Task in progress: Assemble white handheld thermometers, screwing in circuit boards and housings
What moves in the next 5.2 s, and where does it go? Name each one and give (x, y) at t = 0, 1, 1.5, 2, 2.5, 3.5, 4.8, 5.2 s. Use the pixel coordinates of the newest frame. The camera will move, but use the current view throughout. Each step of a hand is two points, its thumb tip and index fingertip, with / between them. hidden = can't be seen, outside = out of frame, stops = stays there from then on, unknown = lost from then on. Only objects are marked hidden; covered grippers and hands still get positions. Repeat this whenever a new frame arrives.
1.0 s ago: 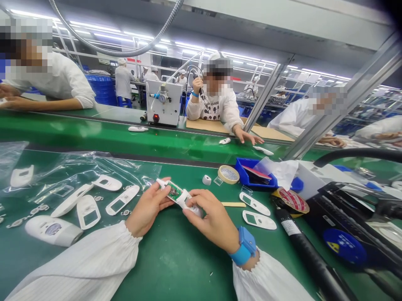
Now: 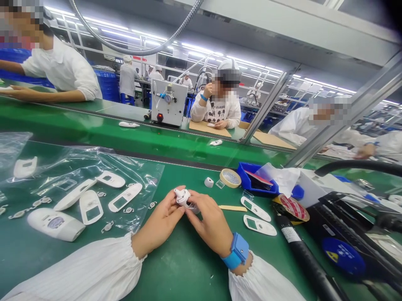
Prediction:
white thermometer body with green circuit board: (183, 199) (182, 199) (182, 200) (189, 202) (193, 204) (194, 207) (182, 221) (182, 218)
white housing cover with display window: (187, 201) (184, 201) (183, 198) (193, 199) (196, 201) (198, 204) (179, 223) (180, 220)
left hand: (188, 204)/(187, 186) (189, 204)/(186, 186) (190, 204)/(190, 188) (187, 200)/(190, 190) (190, 205)/(191, 192) (191, 209)/(194, 199) (187, 198)/(196, 200) (190, 198)/(195, 196)
right hand: (188, 209)/(185, 203) (190, 211)/(185, 202) (189, 211)/(184, 200) (193, 202)/(189, 199) (197, 204)/(193, 199) (197, 207)/(194, 200) (191, 204)/(179, 199) (190, 203)/(181, 195)

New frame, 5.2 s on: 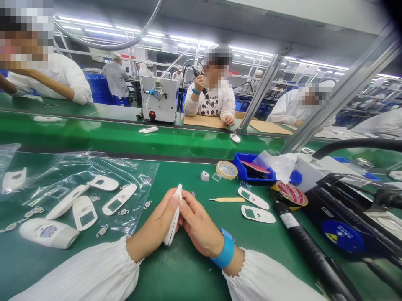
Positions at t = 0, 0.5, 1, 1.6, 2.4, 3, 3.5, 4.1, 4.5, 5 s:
white thermometer body with green circuit board: (174, 217) (172, 213) (172, 213) (173, 216) (175, 215) (172, 192) (186, 191) (186, 190) (187, 192) (193, 206)
white housing cover with display window: (171, 219) (168, 215) (168, 215) (169, 217) (172, 217) (175, 191) (188, 193) (188, 191) (189, 194) (194, 207)
left hand: (180, 196)/(188, 193) (176, 188)/(186, 189) (176, 189)/(188, 190) (176, 192)/(187, 196) (180, 195)/(187, 203) (166, 179)/(170, 181) (178, 197)/(182, 188) (178, 195)/(181, 186) (185, 202)/(188, 191) (189, 212)/(193, 211)
right hand: (179, 200)/(173, 194) (181, 196)/(178, 207) (180, 197)/(173, 206) (181, 198)/(175, 209) (181, 198)/(171, 199) (177, 205)/(176, 192) (193, 195)/(189, 187) (192, 191)/(192, 180) (200, 185)/(193, 180) (214, 170)/(201, 189)

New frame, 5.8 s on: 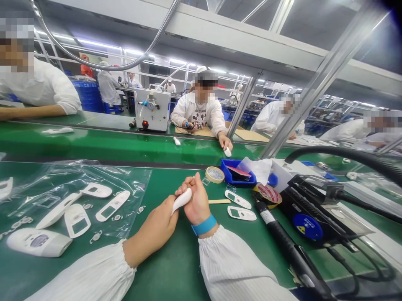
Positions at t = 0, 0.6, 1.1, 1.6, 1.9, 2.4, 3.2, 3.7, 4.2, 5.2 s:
white thermometer body with green circuit board: (180, 201) (180, 211) (176, 207) (169, 206) (172, 203) (173, 192) (168, 200) (165, 203) (169, 200) (164, 197)
white housing cover with display window: (182, 201) (181, 212) (177, 206) (169, 204) (173, 202) (175, 194) (170, 200) (167, 203) (170, 200) (165, 200)
left hand: (176, 209)/(179, 210) (172, 216)/(176, 216) (178, 212)/(183, 212) (171, 194)/(177, 213) (172, 193)/(179, 208) (171, 195)/(173, 189) (162, 184)/(162, 191) (162, 183)/(161, 190) (155, 179)/(162, 185) (171, 195)/(178, 198)
right hand: (198, 172)/(188, 182) (196, 176)/(191, 194) (191, 178)/(183, 188) (184, 188)/(176, 180) (186, 187)/(181, 183) (190, 183)/(184, 182) (172, 198)/(172, 204) (169, 203)/(168, 207) (172, 200)/(172, 205) (171, 209)/(167, 196)

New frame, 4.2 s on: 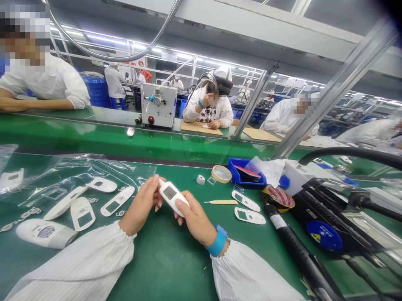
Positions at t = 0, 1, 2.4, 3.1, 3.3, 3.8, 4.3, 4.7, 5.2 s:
white thermometer body with green circuit board: (173, 198) (168, 195) (185, 206) (172, 200) (168, 195) (147, 179) (164, 192) (169, 197) (171, 197)
white housing cover with display window: (175, 198) (170, 198) (184, 207) (171, 202) (168, 198) (148, 182) (164, 195) (168, 199) (170, 200)
small round metal battery: hidden hidden hidden hidden (189, 197) (189, 197) (180, 195) (173, 193) (174, 195)
left hand: (159, 176)/(166, 182) (175, 194)/(183, 196) (191, 225)/(189, 216) (174, 210)/(184, 205) (175, 196)/(182, 193) (158, 180)/(158, 175) (175, 201)/(176, 192) (181, 207)/(178, 201) (182, 211)/(180, 206)
right hand: (177, 199)/(176, 203) (175, 208)/(171, 194) (207, 180)/(190, 180) (190, 190)/(183, 190) (203, 188)/(198, 185) (252, 212)/(247, 211) (187, 195)/(185, 197) (179, 197)/(171, 193) (178, 199)/(173, 200)

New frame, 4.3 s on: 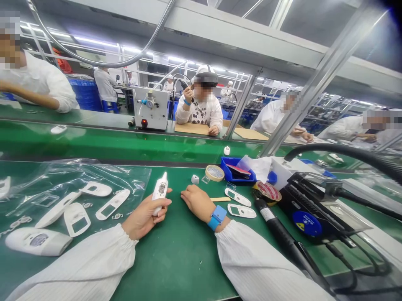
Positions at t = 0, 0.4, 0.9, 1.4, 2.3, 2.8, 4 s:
white thermometer body with green circuit board: (160, 193) (165, 197) (167, 197) (171, 199) (168, 198) (170, 198) (162, 197)
white housing cover with display window: (160, 196) (164, 200) (166, 200) (170, 202) (168, 200) (170, 200) (162, 199)
small round metal battery: (176, 194) (168, 193) (170, 195) (174, 198) (171, 192) (172, 194) (163, 192)
black electric screwdriver: (280, 236) (280, 236) (280, 236) (280, 236) (285, 242) (318, 173) (243, 176)
left hand: (171, 200)/(171, 192) (177, 206)/(174, 201) (178, 210)/(176, 205) (184, 216)/(179, 212) (178, 198)/(179, 195) (181, 199)/(181, 196) (175, 198)/(175, 197)
right hand: (182, 195)/(181, 197) (174, 196)/(166, 193) (173, 198)/(169, 200) (172, 199)/(172, 190) (290, 234)/(268, 234) (294, 163)/(307, 157) (248, 164)/(243, 162)

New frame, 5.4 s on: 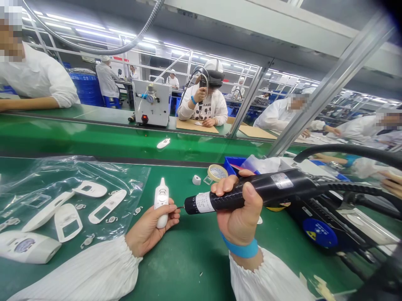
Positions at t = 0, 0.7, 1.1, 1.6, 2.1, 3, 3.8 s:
white thermometer body with green circuit board: (161, 201) (161, 202) (161, 202) (161, 201) (169, 205) stops
white housing cover with display window: (161, 204) (161, 205) (161, 205) (161, 204) (169, 208) stops
small round metal battery: (162, 197) (162, 198) (162, 198) (162, 196) (171, 201) stops
black electric screwdriver: (248, 192) (248, 198) (249, 198) (251, 197) (247, 201) (241, 208) (271, 157)
left hand: (176, 206)/(175, 202) (175, 206)/(175, 202) (175, 206)/(174, 202) (174, 204)/(174, 201) (182, 215)/(181, 208) (185, 214)/(183, 219) (183, 206)/(183, 206)
right hand: (247, 184)/(243, 175) (243, 191)/(242, 179) (243, 190)/(241, 178) (247, 192)/(244, 178) (237, 196)/(239, 183) (225, 206)/(232, 195) (259, 147)/(265, 148)

